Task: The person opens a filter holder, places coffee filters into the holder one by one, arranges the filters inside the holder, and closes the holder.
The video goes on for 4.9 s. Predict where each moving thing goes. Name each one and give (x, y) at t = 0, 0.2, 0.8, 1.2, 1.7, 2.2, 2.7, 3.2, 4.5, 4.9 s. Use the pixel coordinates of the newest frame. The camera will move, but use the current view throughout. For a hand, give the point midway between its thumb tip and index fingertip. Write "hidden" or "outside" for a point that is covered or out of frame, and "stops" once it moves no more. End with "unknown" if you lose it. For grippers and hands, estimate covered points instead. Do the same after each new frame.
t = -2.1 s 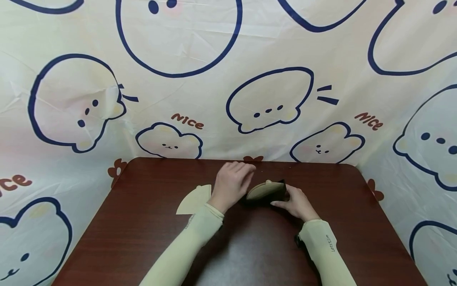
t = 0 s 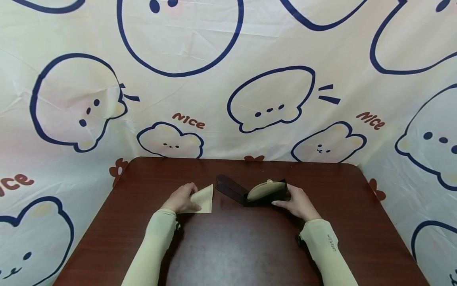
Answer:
tan paper coffee filter: (201, 201) (201, 198) (202, 186) (204, 173) (212, 159) (238, 161) (262, 172) (267, 183) (271, 189) (272, 190)
left hand: (194, 201) (193, 195) (192, 180) (193, 170) (201, 159) (224, 160) (247, 170) (257, 179) (260, 190) (260, 192)

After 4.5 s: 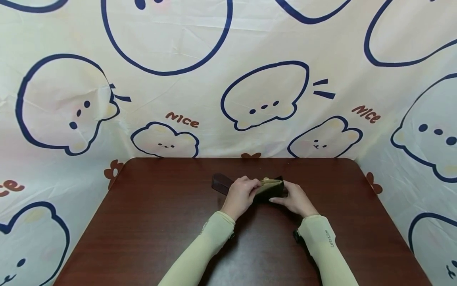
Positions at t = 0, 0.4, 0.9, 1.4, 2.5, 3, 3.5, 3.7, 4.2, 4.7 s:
left hand: (256, 188) (256, 190) (257, 189) (257, 189) (221, 170) (222, 181) (224, 179) (228, 177) (241, 177) (254, 180)

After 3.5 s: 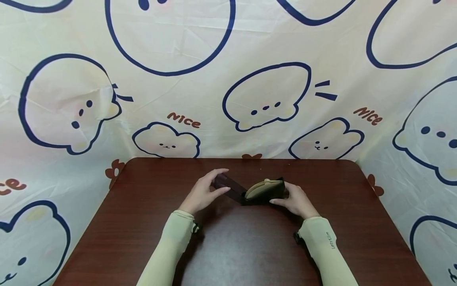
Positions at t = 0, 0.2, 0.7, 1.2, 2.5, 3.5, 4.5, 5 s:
left hand: (225, 179) (229, 177) (242, 177) (255, 180) (264, 184) stops

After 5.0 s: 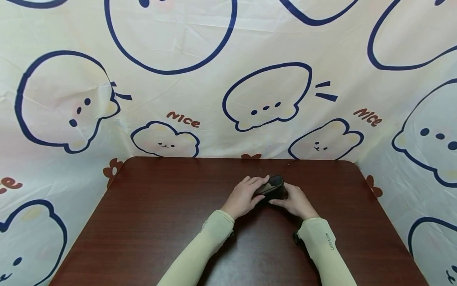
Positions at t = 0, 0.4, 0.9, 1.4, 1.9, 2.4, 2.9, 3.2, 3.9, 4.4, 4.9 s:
dark translucent filter holder with hinged lid: (268, 190) (267, 191) (266, 191) (264, 191) (256, 190) (247, 189) (244, 190) stops
left hand: (263, 186) (257, 189) (251, 191) (250, 192) (245, 194) (239, 196) stops
right hand: (266, 194) (267, 193) (271, 194) (271, 192) (260, 190) (247, 181) (243, 178) stops

